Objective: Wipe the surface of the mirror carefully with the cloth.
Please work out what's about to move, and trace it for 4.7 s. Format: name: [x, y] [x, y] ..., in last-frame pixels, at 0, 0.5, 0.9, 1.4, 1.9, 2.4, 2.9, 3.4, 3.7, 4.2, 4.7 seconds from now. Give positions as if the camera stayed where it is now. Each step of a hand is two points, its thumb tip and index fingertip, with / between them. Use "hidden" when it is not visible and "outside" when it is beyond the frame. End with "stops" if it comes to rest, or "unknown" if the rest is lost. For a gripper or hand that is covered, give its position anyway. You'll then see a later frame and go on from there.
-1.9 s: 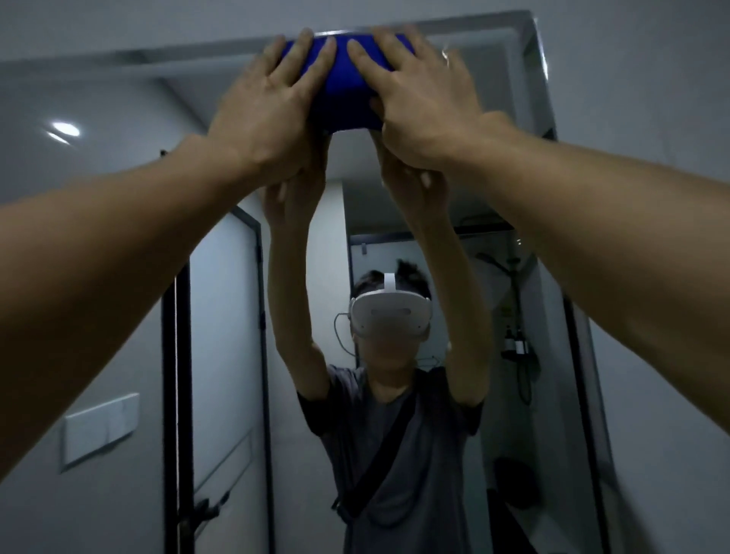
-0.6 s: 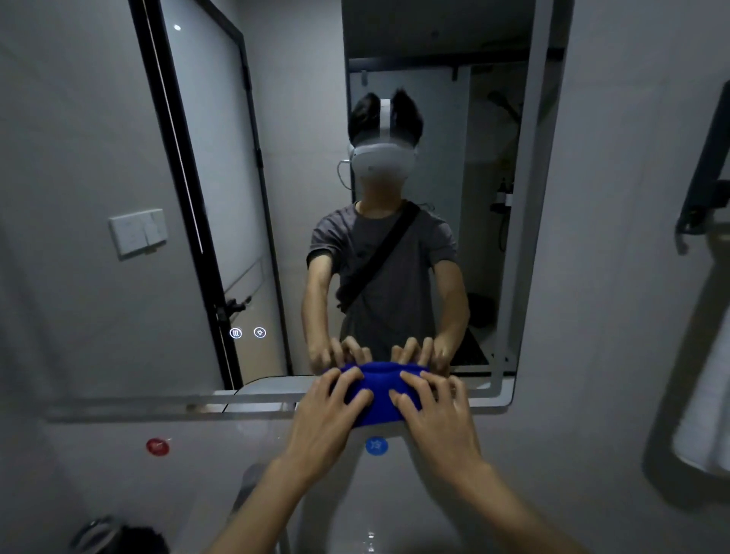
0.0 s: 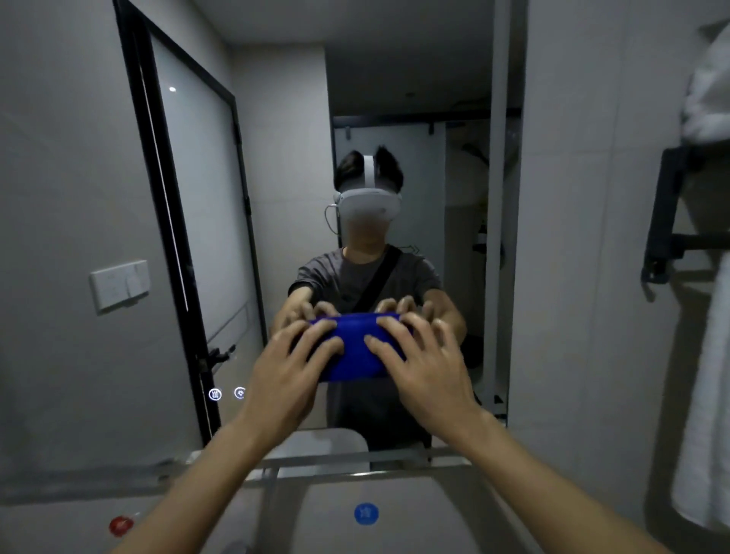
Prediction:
blue cloth: [355, 348] [329, 49] outside outside outside [209, 119] [240, 390] [261, 490] [248, 422] [212, 208] outside
left hand: [314, 367]/[331, 342] [298, 74]/[306, 9] outside outside outside [190, 153]/[182, 88] [198, 409]/[222, 380] outside/[231, 528] [211, 444]/[231, 424] [172, 245]/[184, 195] [144, 29]/outside
right hand: [394, 360]/[378, 334] [366, 79]/[348, 6] outside outside outside [249, 152]/[227, 90] [279, 390]/[269, 369] [291, 519]/[280, 483] [286, 426]/[280, 403] [256, 221]/[239, 180] [227, 27]/outside

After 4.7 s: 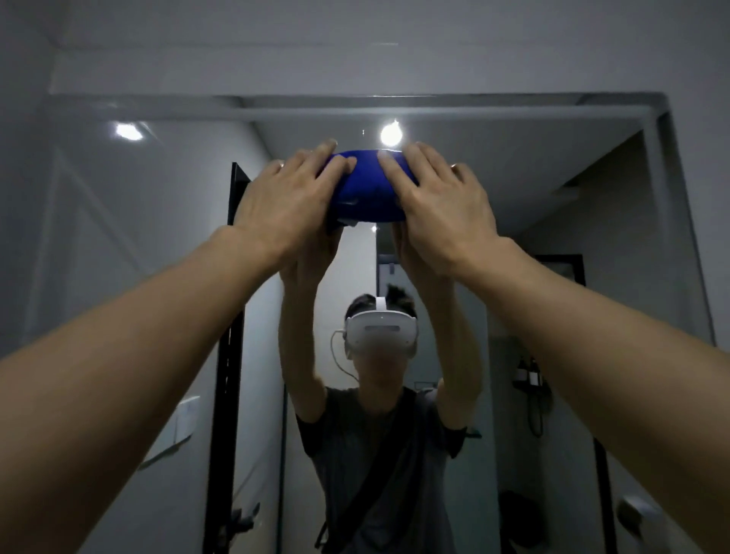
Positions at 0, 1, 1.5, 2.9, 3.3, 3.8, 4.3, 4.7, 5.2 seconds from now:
blue cloth: [367, 184] [291, 113] [249, 168] outside outside [253, 322] [266, 151] [252, 114] [182, 115]
left hand: [329, 208]/[340, 155] [258, 147]/[271, 73] [220, 202]/[226, 134] outside outside [217, 350]/[216, 300] [237, 173]/[242, 110] [222, 143]/[227, 68] [157, 149]/[157, 71]
right hand: [404, 210]/[389, 143] [318, 143]/[312, 76] [276, 202]/[267, 136] outside outside [293, 342]/[280, 297] [304, 182]/[284, 114] [282, 137]/[267, 75] [207, 140]/[196, 75]

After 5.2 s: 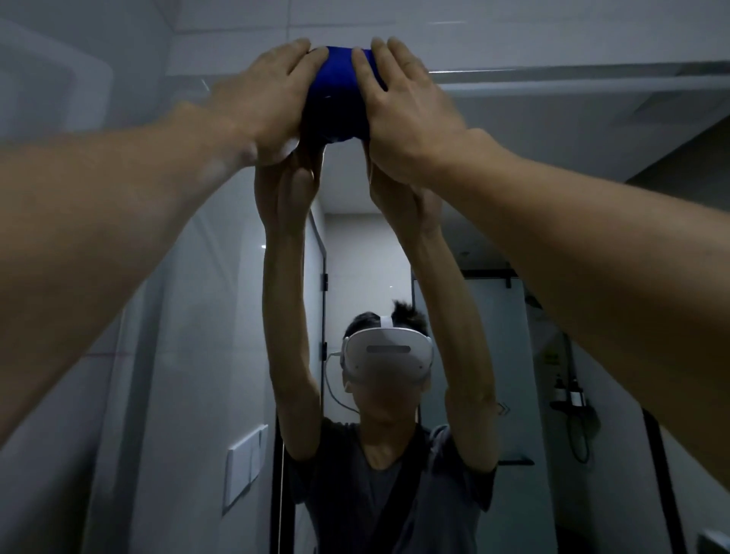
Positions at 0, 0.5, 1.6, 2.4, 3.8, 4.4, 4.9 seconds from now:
blue cloth: [336, 88] [320, 193] outside [323, 368] [213, 112] [162, 312] outside
left hand: [297, 130]/[313, 38] [287, 225]/[290, 153] outside [271, 425]/[284, 357] [174, 142]/[166, 78] [117, 340]/[124, 273] outside
right hand: [365, 116]/[364, 39] [350, 224]/[347, 157] outside [396, 401]/[369, 334] [240, 145]/[230, 71] [190, 359]/[199, 287] outside

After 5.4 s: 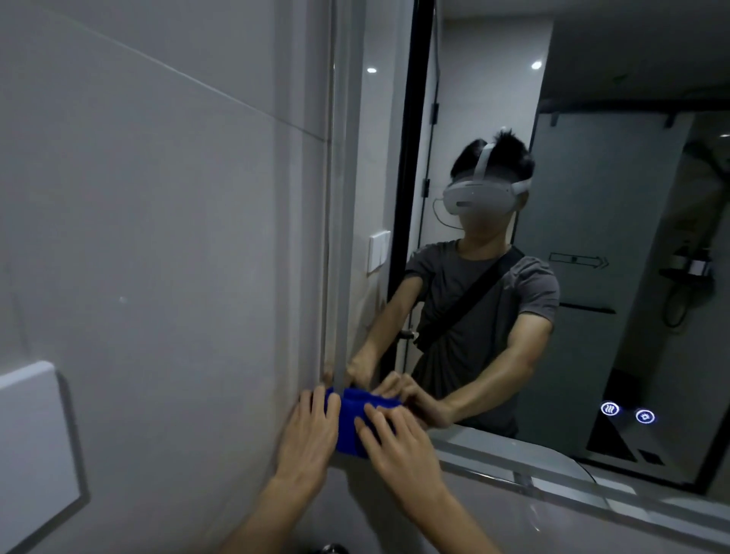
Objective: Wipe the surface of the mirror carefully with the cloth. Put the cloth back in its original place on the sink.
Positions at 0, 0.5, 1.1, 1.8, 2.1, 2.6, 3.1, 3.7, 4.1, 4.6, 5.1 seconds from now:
blue cloth: [350, 423] [358, 342] [377, 75] outside outside [615, 82] [628, 344] outside outside outside outside
left hand: [312, 461]/[325, 429] [320, 368]/[330, 345] [339, 88]/[345, 21] outside outside [563, 113]/[587, 61] [596, 370]/[612, 323] outside outside outside outside
right hand: [377, 433]/[366, 420] [383, 355]/[372, 336] [416, 108]/[400, 45] outside outside [656, 129]/[668, 54] [698, 419]/[664, 350] outside outside outside outside

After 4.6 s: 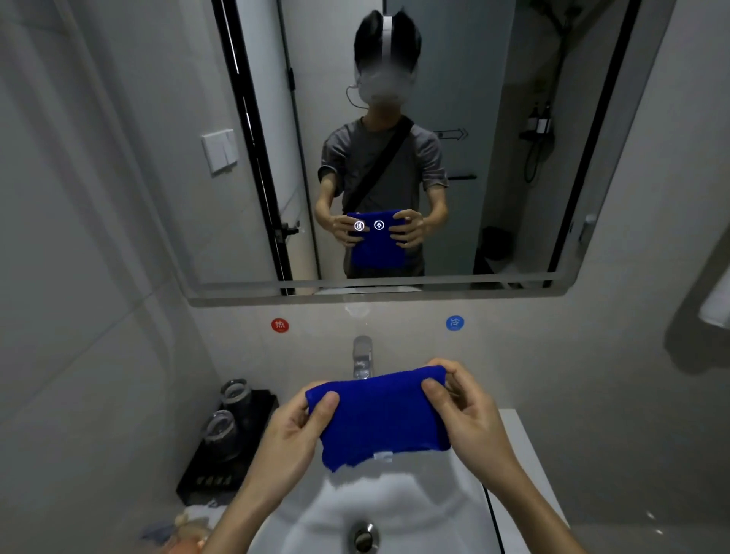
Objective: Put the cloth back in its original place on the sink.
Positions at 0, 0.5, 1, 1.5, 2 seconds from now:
blue cloth: [380, 416] [362, 461] [303, 461] [168, 539] outside
left hand: [333, 392]/[353, 390] [353, 411]/[368, 420] [295, 408]/[304, 425] [130, 493]/[135, 515] outside
right hand: [427, 378]/[418, 373] [369, 390]/[359, 381] [345, 400]/[318, 414] [189, 525]/[200, 505] outside

